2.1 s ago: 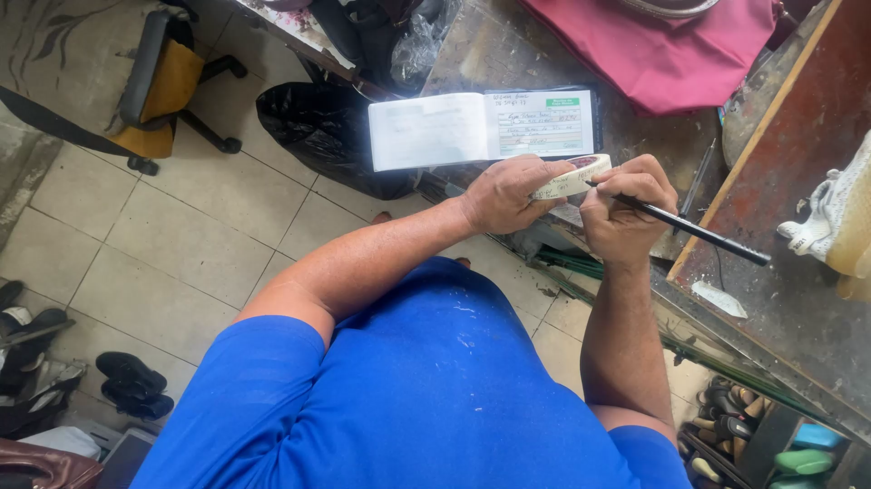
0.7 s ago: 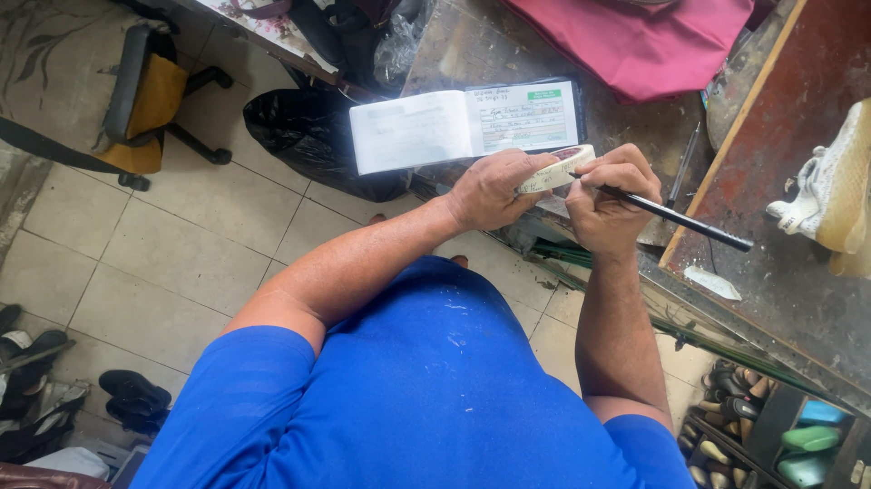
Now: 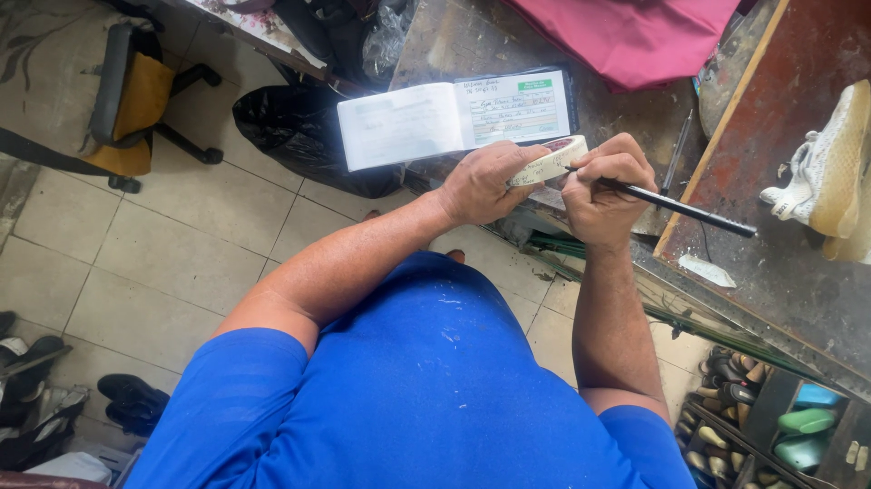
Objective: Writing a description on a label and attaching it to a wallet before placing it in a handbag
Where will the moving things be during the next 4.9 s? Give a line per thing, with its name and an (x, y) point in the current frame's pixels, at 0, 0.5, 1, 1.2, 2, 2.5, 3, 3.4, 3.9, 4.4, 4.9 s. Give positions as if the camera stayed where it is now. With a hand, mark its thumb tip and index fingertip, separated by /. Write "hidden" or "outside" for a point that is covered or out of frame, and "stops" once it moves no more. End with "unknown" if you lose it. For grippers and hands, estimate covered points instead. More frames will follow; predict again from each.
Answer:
long black pen: (661, 201) (666, 201) (667, 200) (669, 201) (670, 199) (673, 197) (677, 195) (678, 193) (669, 203) (650, 204) (650, 205)
left hand: (545, 182)/(557, 146) (547, 183)/(558, 148) (546, 183)/(557, 147) (545, 184)/(558, 149) (539, 181)/(536, 166) (541, 180)/(539, 166) (541, 181)/(539, 167) (540, 180)/(538, 167) (546, 184)/(546, 158) (544, 184)/(546, 152) (544, 183)/(547, 152)
right hand: (575, 164)/(581, 179) (579, 163)/(585, 178) (584, 161)/(589, 176) (585, 161)/(590, 175) (584, 160)/(591, 173) (587, 158)/(596, 173) (588, 157)/(598, 176) (590, 155)/(600, 172) (576, 168)/(588, 184) (566, 167)/(572, 180) (571, 168)/(572, 180)

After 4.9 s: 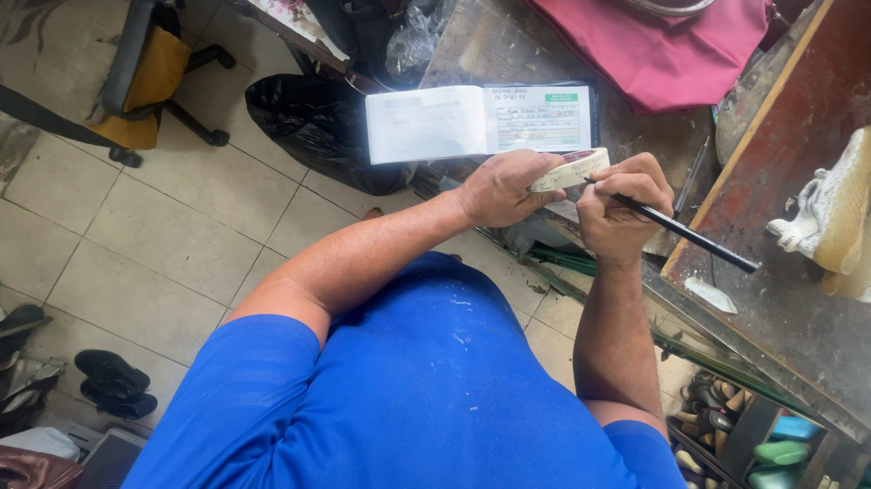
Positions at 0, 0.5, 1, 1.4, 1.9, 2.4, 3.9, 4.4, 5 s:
long black pen: (672, 224) (679, 223) (686, 221) (697, 201) (692, 219) (680, 222) (683, 222) (688, 223) (700, 202)
left hand: (565, 194)/(572, 163) (566, 194)/(575, 163) (568, 193)/(573, 163) (560, 199)/(567, 172) (558, 196)/(556, 176) (566, 193)/(566, 172) stops
right hand: (596, 181)/(597, 193) (598, 180)/(600, 194) (603, 177)/(609, 193) (595, 179)/(612, 192) (602, 176)/(615, 192) (598, 176)/(605, 191) (602, 177)/(609, 194) stops

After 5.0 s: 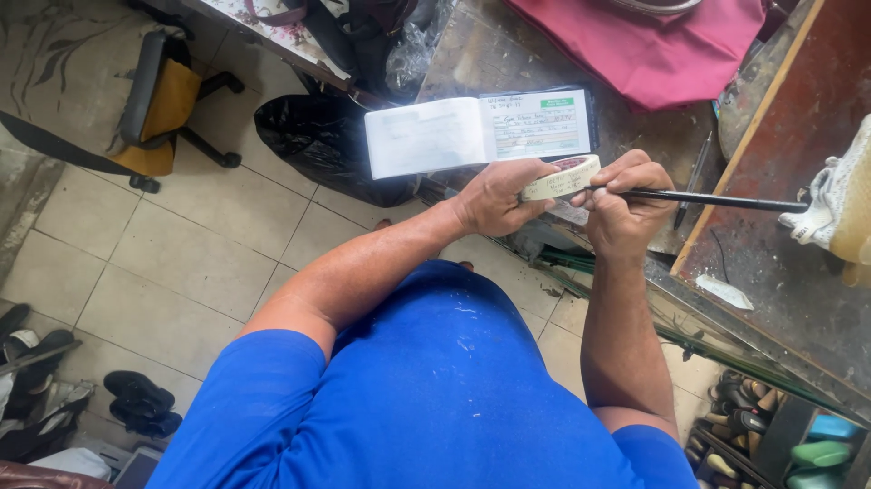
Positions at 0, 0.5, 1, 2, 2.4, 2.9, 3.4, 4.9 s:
long black pen: (695, 197) (691, 211) (683, 219) (682, 219) (683, 217) (690, 213) stops
left hand: (557, 201)/(560, 179) (553, 199)/(546, 185) (555, 197)/(544, 186) (559, 195)/(551, 186) (556, 195)/(549, 187) (556, 195)/(553, 185) (552, 192)/(548, 181) (549, 192)/(546, 179)

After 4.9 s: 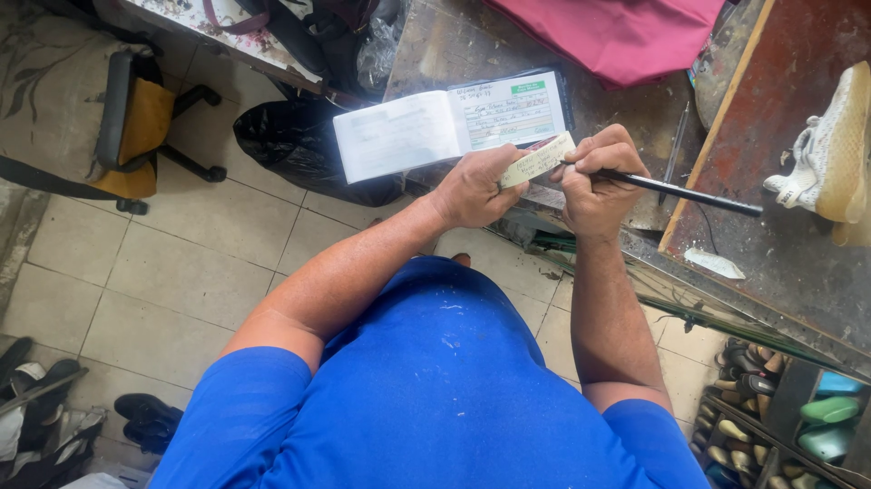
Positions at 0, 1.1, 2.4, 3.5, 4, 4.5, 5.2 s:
left hand: (527, 180)/(523, 167) (524, 196)/(520, 184) stops

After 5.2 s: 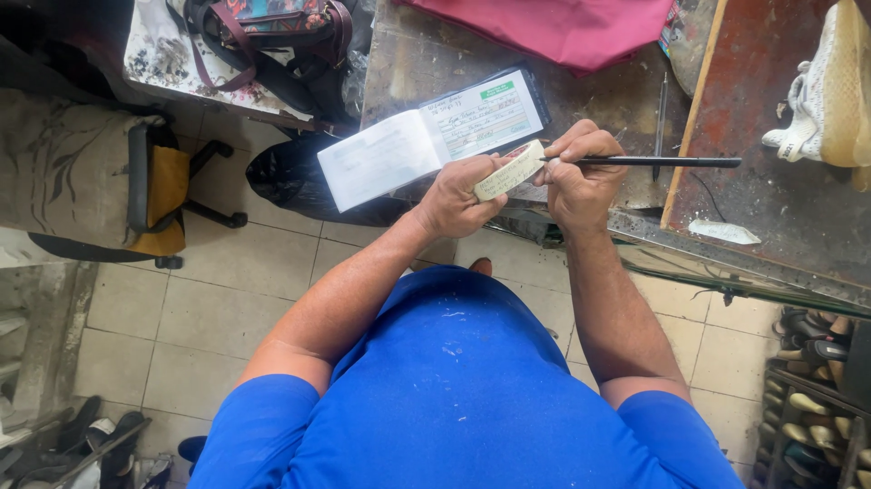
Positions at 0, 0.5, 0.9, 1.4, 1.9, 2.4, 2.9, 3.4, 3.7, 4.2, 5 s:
roll of masking tape: (510, 170) (510, 169) (510, 169) (512, 168) (520, 166) (541, 201) (461, 262) (384, 304) (354, 327) (350, 347) (390, 341)
long black pen: (641, 160) (640, 161) (642, 162) (648, 155) (593, 138) stops
left hand: (504, 194)/(500, 186) (501, 196)/(498, 187) (501, 193)/(497, 186) (504, 194)/(498, 188) (511, 192)/(513, 178) (532, 209)/(534, 155) (458, 271)/(441, 225) (373, 313)/(341, 288) (344, 335)/(309, 305) (333, 337)/(314, 310) (316, 349)/(306, 332)
right hand: (546, 155)/(566, 164) (544, 152)/(564, 162) (543, 155)/(564, 163) (547, 157)/(566, 163) (579, 180)/(616, 137) (550, 216)/(556, 185) (480, 286)/(474, 247) (399, 326)/(395, 302) (373, 350)/(364, 329) (353, 367)/(338, 341) (379, 345)/(371, 334)

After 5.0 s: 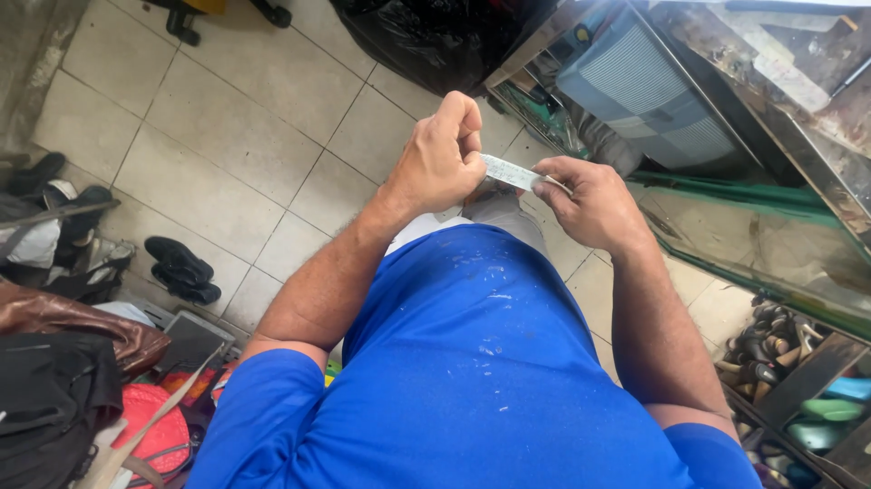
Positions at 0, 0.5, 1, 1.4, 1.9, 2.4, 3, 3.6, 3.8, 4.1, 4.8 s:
roll of masking tape: (555, 187) (562, 189) (575, 157) outside outside stops
masking tape label with writing: (508, 173) (523, 176) (529, 155) (548, 60) outside (866, 82) outside outside outside outside outside
left hand: (472, 160)/(476, 132) (528, 185)/(538, 153) (542, 164)/(528, 133) (541, 63)/(520, 16) outside outside outside outside outside outside outside
right hand: (537, 188)/(531, 172) (545, 183)/(534, 175) (555, 167)/(554, 161) (796, 76)/(835, 31) outside outside/(856, 96) outside outside outside outside outside

